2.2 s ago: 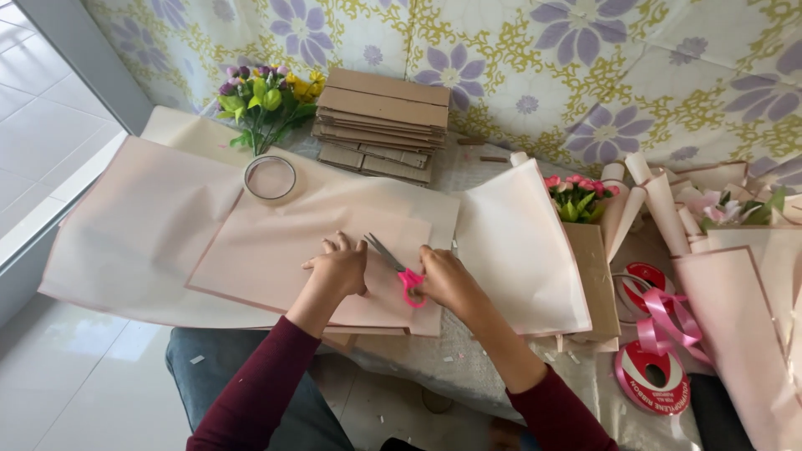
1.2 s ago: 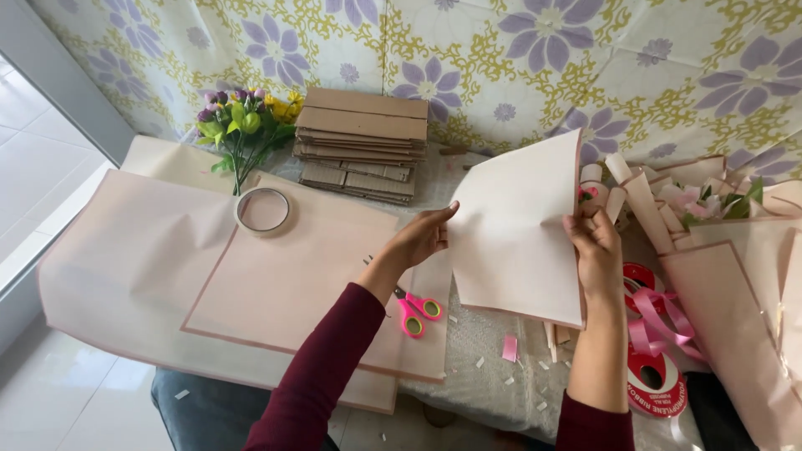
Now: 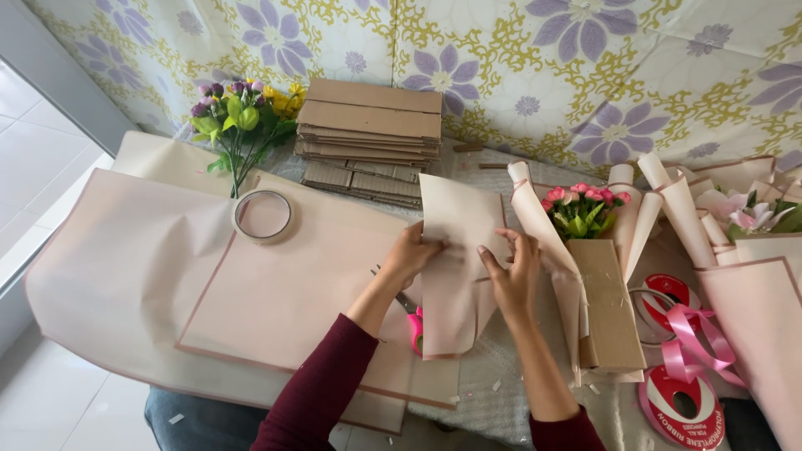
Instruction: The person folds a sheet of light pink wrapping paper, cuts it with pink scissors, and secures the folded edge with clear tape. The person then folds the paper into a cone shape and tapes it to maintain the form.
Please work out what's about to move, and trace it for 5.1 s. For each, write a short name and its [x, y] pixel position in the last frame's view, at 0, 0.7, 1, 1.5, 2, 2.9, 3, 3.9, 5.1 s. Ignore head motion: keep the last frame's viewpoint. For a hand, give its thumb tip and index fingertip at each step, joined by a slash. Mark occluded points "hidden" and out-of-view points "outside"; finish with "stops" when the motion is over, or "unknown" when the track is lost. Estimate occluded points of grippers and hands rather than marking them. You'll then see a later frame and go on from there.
small light pink wrapping paper sheet: [461, 261] [437, 221] [497, 281] [491, 277] [436, 237] [446, 268] [444, 269] [465, 280] [466, 282]
left hand: [453, 243]/[446, 229] [338, 192]/[367, 184] [343, 177]/[361, 171] [454, 239]/[467, 229] [388, 217]/[386, 200] [452, 242]/[440, 227] [450, 245]/[434, 225] [462, 276]/[477, 241] [462, 293]/[465, 253]
right hand: [481, 249]/[499, 233] [530, 255]/[530, 246] [585, 252]/[585, 266] [472, 188]/[462, 181] [463, 252]/[501, 234] [437, 267]/[443, 243] [446, 256]/[441, 246] [469, 288]/[468, 255] [476, 266]/[472, 247]

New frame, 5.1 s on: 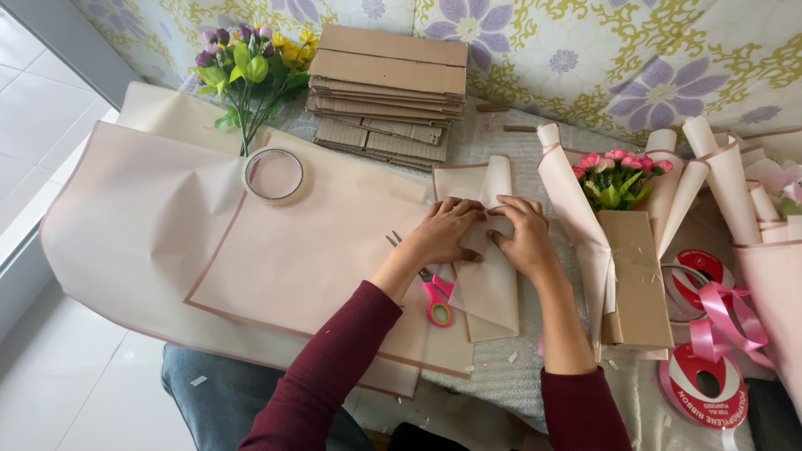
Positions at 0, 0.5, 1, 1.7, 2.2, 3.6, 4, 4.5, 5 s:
pink-handled scissors: [429, 279] [429, 279] [421, 286] [415, 321] [535, 298] [526, 207] [534, 223] [526, 231] [529, 233]
roll of clear tape: [274, 174] [274, 174] [274, 174] [274, 174] [274, 174] [496, 199] [501, 209] stops
left hand: [477, 263]/[482, 221] [471, 245]/[482, 222] [472, 248]/[484, 224] [473, 248]/[485, 224] [472, 249]/[480, 222] [483, 217]/[487, 211] [483, 238]/[490, 235] [476, 231]/[482, 234] [480, 232]/[490, 233]
right hand: [493, 235]/[490, 215] [452, 291]/[455, 288] [441, 313]/[439, 295] [429, 340]/[439, 307] [537, 338]/[521, 292] [491, 225]/[504, 205] [480, 234]/[520, 205] [468, 243]/[516, 207] [473, 243]/[512, 198]

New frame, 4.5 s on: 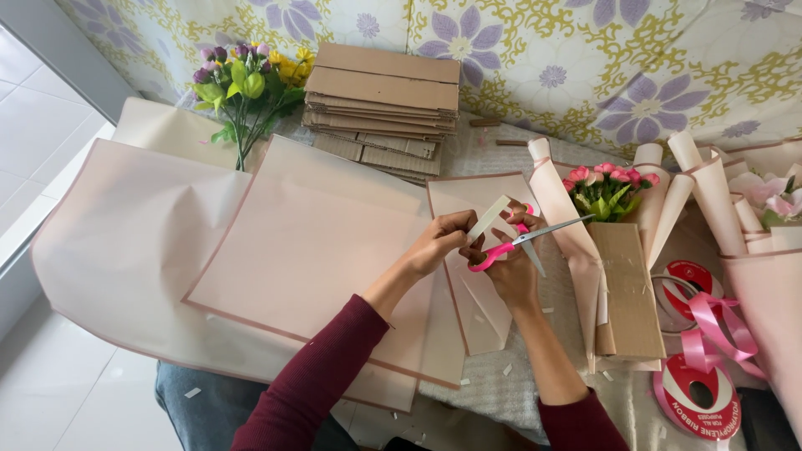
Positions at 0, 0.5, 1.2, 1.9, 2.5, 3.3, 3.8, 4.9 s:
pink-handled scissors: [516, 242] [519, 244] [519, 243] [509, 249] [519, 254] [520, 258] [507, 265] [519, 255]
left hand: [468, 242]/[474, 244] [472, 243]/[482, 243] [467, 243]/[484, 240] [470, 247]/[485, 249] [471, 244]/[485, 246] [473, 244]/[484, 248] [473, 240]/[478, 250] [484, 229]/[491, 248]
right hand: [461, 253]/[507, 218] [465, 253]/[503, 209] [470, 257]/[496, 227] [452, 251]/[503, 228] [456, 246]/[517, 227] [463, 238]/[511, 223] [460, 247]/[504, 241] [464, 255]/[511, 234]

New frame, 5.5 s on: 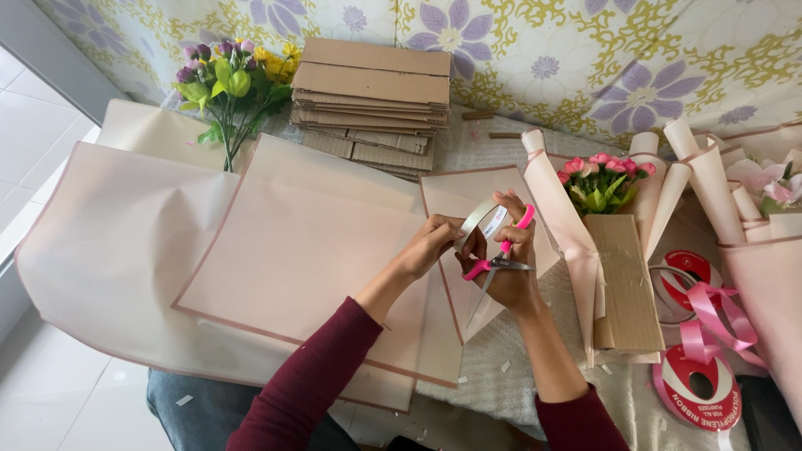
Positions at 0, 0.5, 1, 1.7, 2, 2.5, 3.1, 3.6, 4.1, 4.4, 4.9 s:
pink-handled scissors: [497, 262] [495, 263] [499, 260] [564, 223] [573, 219] [568, 217] [580, 225] [523, 250] [526, 236] stops
roll of clear tape: [481, 223] [479, 225] [480, 225] [502, 232] [505, 236] [501, 235] [495, 222] [475, 213] [472, 218] stops
left hand: [470, 234]/[472, 253] [463, 239]/[464, 258] [467, 237]/[473, 256] [478, 243]/[480, 229] [477, 253]/[484, 256] [474, 251]/[482, 256] [491, 252]/[501, 239] [486, 245]/[490, 228] [486, 249]/[488, 234] stops
right hand: [456, 248]/[497, 238] [460, 249]/[490, 241] [457, 250]/[497, 238] [510, 250]/[531, 212] [522, 231]/[544, 212] [519, 229]/[540, 211] [520, 216]/[557, 209] [490, 232]/[509, 237] [498, 232]/[514, 232] [502, 227]/[520, 229] [496, 231]/[518, 230]

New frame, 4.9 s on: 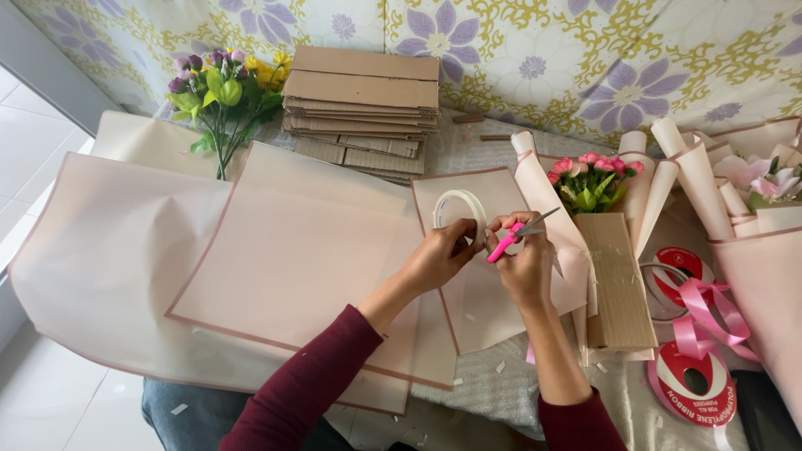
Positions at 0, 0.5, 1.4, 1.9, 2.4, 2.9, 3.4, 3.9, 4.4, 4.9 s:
pink-handled scissors: [519, 233] [520, 234] [518, 237] [513, 236] [522, 242] [514, 244] [542, 239] [572, 250] [566, 220] [502, 279]
roll of clear tape: [459, 218] [460, 215] [457, 212] [458, 214] [460, 217] [460, 215] [470, 242] [462, 287] [457, 298] [437, 283]
left hand: [478, 248]/[477, 235] [479, 244]/[479, 229] [477, 241]/[477, 226] [474, 249]/[479, 232] [476, 246]/[477, 230] [478, 246]/[479, 231] [485, 278]/[498, 218] [494, 283]/[498, 261] [488, 295]/[506, 230] [466, 276]/[480, 212]
right hand: [486, 232]/[507, 230] [485, 231]/[508, 230] [484, 230]/[507, 232] [488, 230]/[502, 231] [489, 227]/[509, 231] [485, 228]/[509, 240] [494, 233]/[521, 233] [512, 228]/[549, 232] [503, 227]/[538, 220] [503, 327]/[504, 305]

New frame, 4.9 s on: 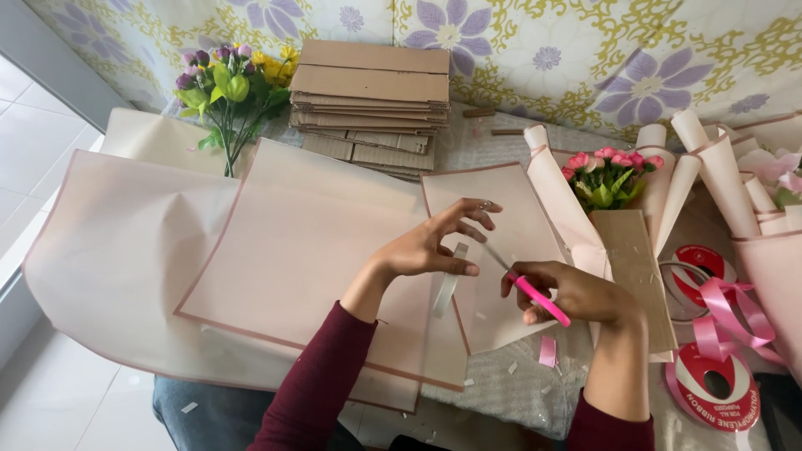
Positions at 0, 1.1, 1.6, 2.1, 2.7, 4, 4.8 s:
pink-handled scissors: [515, 277] [446, 255] [408, 271] stops
roll of clear tape: [449, 281] [409, 235] [378, 243] stops
small light pink wrapping paper sheet: [499, 252] [499, 252] [499, 252] [489, 260] [472, 272] stops
left hand: [479, 273]/[493, 208] [415, 219]/[398, 153] [432, 208]/[425, 154] [458, 270]/[476, 199] [462, 259]/[476, 201] [463, 276]/[478, 220] [463, 284]/[473, 239]
right hand: [517, 326]/[517, 303] [434, 293]/[454, 273] [466, 247]/[468, 236] [514, 266]/[552, 227] [473, 250]/[471, 229] [510, 204]/[508, 205] [476, 251]/[484, 225]

